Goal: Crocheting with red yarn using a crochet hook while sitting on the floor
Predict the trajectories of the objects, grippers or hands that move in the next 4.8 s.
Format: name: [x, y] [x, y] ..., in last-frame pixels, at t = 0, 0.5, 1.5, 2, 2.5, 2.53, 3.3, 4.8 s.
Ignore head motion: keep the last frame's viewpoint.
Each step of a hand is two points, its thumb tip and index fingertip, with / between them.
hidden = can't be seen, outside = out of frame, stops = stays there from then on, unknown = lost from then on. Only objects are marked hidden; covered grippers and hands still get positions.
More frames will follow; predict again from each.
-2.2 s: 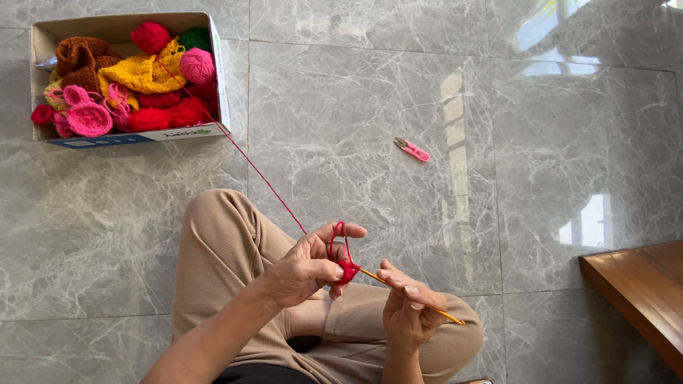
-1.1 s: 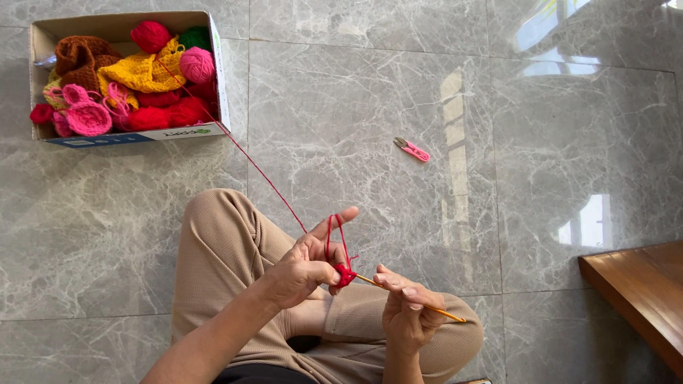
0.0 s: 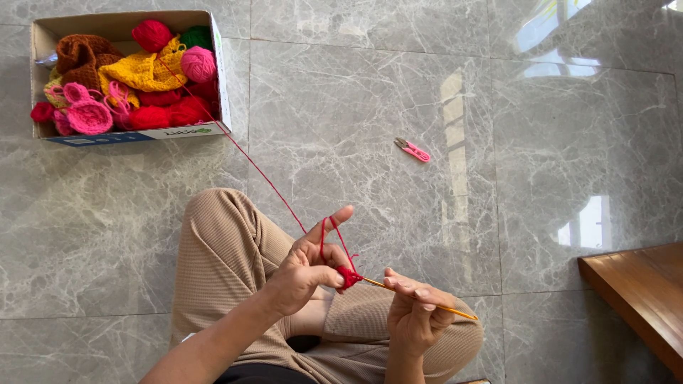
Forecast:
orange crochet hook: [416, 297] [417, 293] [395, 277] [392, 267] [384, 268] [383, 268] [387, 261] [392, 280]
small red crochet piece with working yarn: [347, 278] [348, 279] [365, 273] [361, 268] [355, 260] [354, 261] [361, 264] [365, 280]
left hand: [339, 284]/[350, 209] [338, 282]/[362, 229] [358, 277]/[358, 225] [346, 261]/[363, 246] [350, 266]/[353, 240] [350, 264]/[352, 240] [350, 264]/[355, 232] [359, 284]/[347, 217]
right hand: [427, 306]/[420, 296] [428, 300]/[421, 291] [401, 286]/[397, 275] [401, 271]/[394, 260] [387, 271]/[383, 261] [386, 272]/[381, 262] [397, 264]/[391, 255] [400, 290]/[397, 282]

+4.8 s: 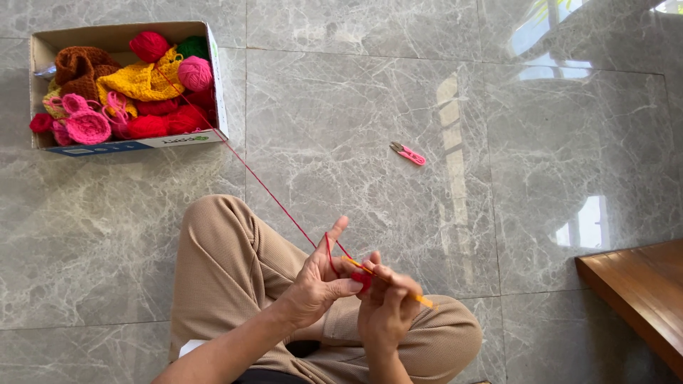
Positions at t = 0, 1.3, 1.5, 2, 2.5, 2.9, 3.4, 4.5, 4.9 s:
orange crochet hook: [388, 282] [388, 272] [391, 272] [397, 270] [393, 281] [376, 292] [395, 278] [418, 305] [411, 319]
small red crochet piece with working yarn: [362, 282] [350, 297] [356, 298] [351, 285] [355, 274] [354, 271] [361, 291] [359, 278] [357, 279]
left hand: [356, 286]/[343, 220] [319, 272]/[343, 216] [329, 259]/[332, 219] [352, 306]/[359, 232] [360, 284]/[341, 223] [358, 283]/[339, 226] [357, 297]/[363, 245] [361, 285]/[358, 253] [359, 281]/[367, 265]
right hand: [397, 291]/[394, 283] [406, 268]/[391, 266] [408, 267]/[394, 266] [413, 268]/[399, 265] [402, 287]/[394, 278] [372, 288]/[373, 286] [413, 280]/[400, 271] [421, 313]/[418, 298] [407, 317]/[407, 309]

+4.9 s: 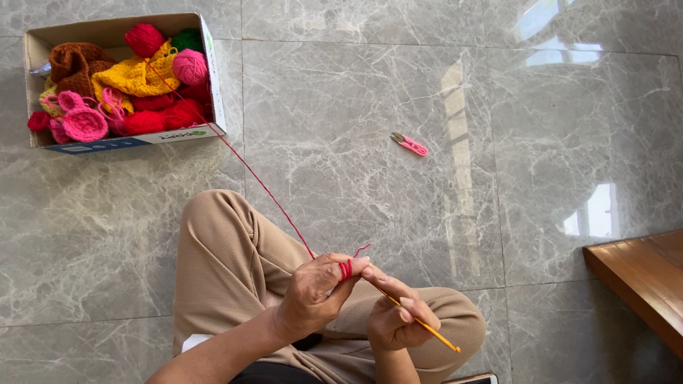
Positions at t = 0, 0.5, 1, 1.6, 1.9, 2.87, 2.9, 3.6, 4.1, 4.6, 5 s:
orange crochet hook: [411, 316] [414, 309] [389, 319] [411, 284] [400, 286] [393, 277] [393, 276] [394, 278] [391, 274] [395, 267] [395, 281]
small red crochet piece with working yarn: [356, 276] [364, 266] [371, 256] [361, 265] [358, 270] [361, 272] [361, 272] [368, 269] [359, 263] [364, 267] [371, 274]
left hand: [358, 277]/[366, 262] [367, 269]/[368, 260] [369, 262]/[367, 253] [364, 278]/[360, 240] [363, 284]/[358, 240] [357, 283]/[360, 242] [357, 284]/[360, 242] [361, 273]/[358, 235] [358, 275]/[348, 232] [360, 278]/[356, 236] [368, 286]/[358, 239]
right hand: [407, 314]/[407, 305] [405, 310]/[410, 301] [383, 315]/[389, 308] [419, 292]/[413, 279] [403, 291]/[402, 280] [399, 283]/[394, 272] [399, 283]/[394, 272] [386, 278]/[388, 271] [397, 279]/[393, 269] [405, 274]/[394, 262] [394, 285]/[391, 275]

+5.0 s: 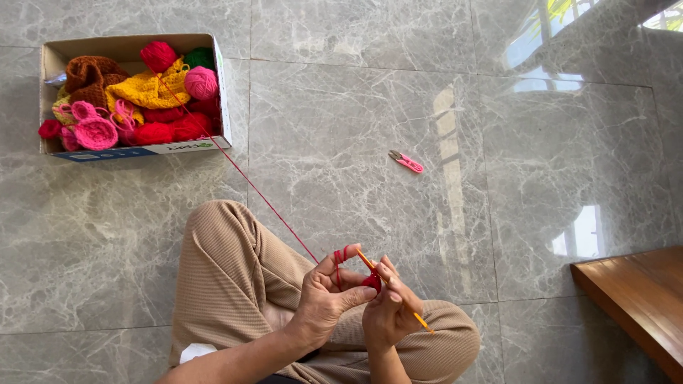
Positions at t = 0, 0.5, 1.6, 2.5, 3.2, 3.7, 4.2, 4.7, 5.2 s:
orange crochet hook: [395, 291] [393, 274] [402, 279] [388, 286] [384, 276] [403, 283] [400, 281] [400, 281] [397, 296]
small red crochet piece with working yarn: [371, 284] [365, 281] [349, 289] [362, 285] [365, 285] [352, 285] [348, 290] [349, 286] [345, 281]
left hand: [368, 296]/[359, 250] [362, 294]/[353, 247] [342, 291]/[356, 253] [361, 295]/[356, 244] [359, 294]/[360, 245] [348, 293]/[355, 256] [344, 294]/[355, 261] [347, 292]/[355, 261] [346, 286]/[355, 263]
right hand: [394, 295]/[391, 285] [408, 278]/[396, 270] [418, 280]/[406, 274] [391, 290]/[386, 281] [391, 282]/[386, 272] [400, 286]/[391, 276] [399, 284]/[392, 276] [401, 284]/[394, 277] [381, 291]/[384, 286]

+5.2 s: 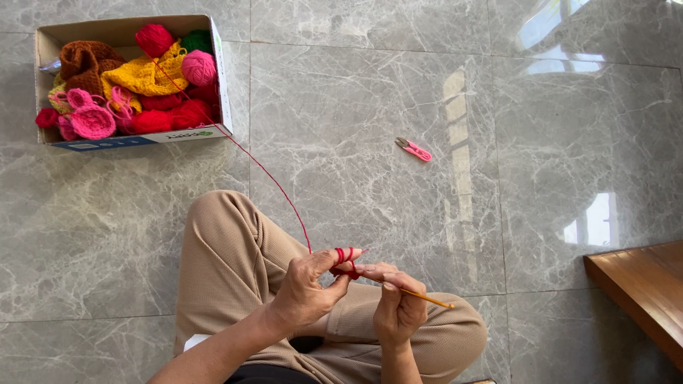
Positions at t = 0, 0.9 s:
small red crochet piece with working yarn: [348, 273] [380, 275]
left hand: [350, 278]/[358, 254] [375, 280]/[376, 234]

